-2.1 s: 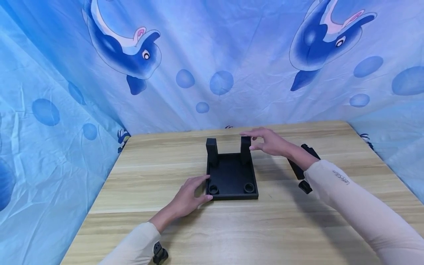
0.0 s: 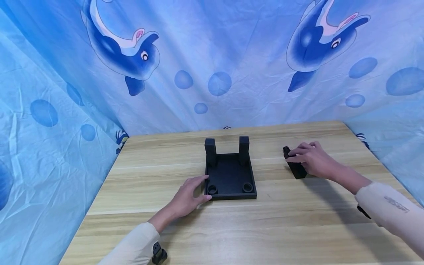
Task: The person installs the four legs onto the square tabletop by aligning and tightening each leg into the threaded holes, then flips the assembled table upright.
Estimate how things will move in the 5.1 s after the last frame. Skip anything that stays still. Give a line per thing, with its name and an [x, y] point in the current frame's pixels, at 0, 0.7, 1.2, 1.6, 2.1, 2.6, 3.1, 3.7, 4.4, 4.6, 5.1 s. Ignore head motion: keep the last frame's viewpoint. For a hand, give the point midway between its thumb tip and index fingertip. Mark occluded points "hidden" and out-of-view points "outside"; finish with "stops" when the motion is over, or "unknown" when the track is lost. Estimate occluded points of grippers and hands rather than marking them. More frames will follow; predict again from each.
black square table leg with threaded tip: [295, 164] [295, 164] [292, 165] [287, 158] [282, 153] [280, 150] [271, 155] [260, 166] [252, 174] stops
right hand: [294, 162] [298, 171] [292, 170] [287, 157] [286, 147] [284, 145] [273, 149] [262, 158] [253, 165] [252, 168] [246, 169]

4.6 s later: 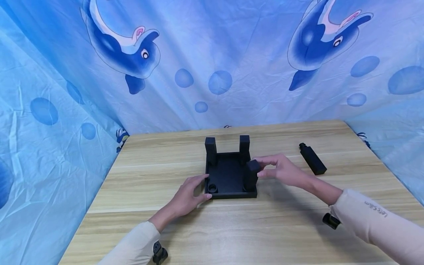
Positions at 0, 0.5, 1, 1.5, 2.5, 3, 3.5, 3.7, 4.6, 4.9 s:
right hand: [252, 167] [247, 169] [241, 172] [239, 171] [246, 170] stops

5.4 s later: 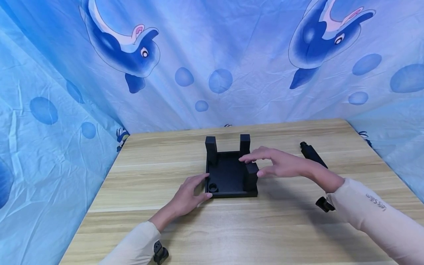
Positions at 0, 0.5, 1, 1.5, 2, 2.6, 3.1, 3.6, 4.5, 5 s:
right hand: [245, 169] [247, 174] [244, 172] [245, 175] [245, 171] [246, 172] [248, 169] [263, 167] [291, 165] [305, 163]

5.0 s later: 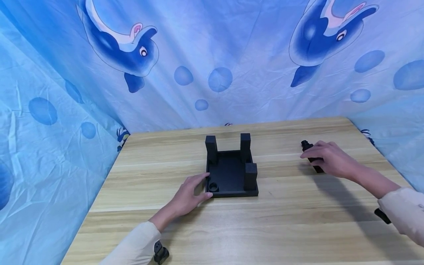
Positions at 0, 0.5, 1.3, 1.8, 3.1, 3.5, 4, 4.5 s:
black square table leg with threaded tip: [314, 158] [315, 157] [315, 158] [313, 159] [292, 148] [281, 147] [267, 147] [251, 147]
right hand: [306, 162] [324, 163] [322, 166] [315, 164] [294, 136] [284, 135] [268, 134] [251, 134]

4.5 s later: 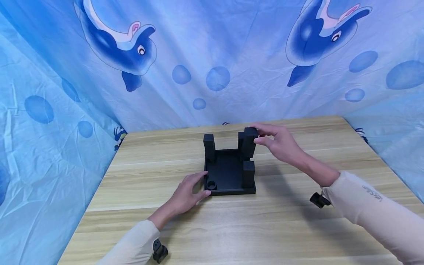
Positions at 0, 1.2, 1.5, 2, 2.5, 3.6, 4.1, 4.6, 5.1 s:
black square table leg with threaded tip: [249, 144] [210, 170] [208, 173] [208, 173] [207, 174] [205, 176] [208, 173] stops
right hand: [249, 132] [205, 162] [201, 166] [202, 164] [200, 167] [196, 170] [201, 170] [196, 170] [197, 172]

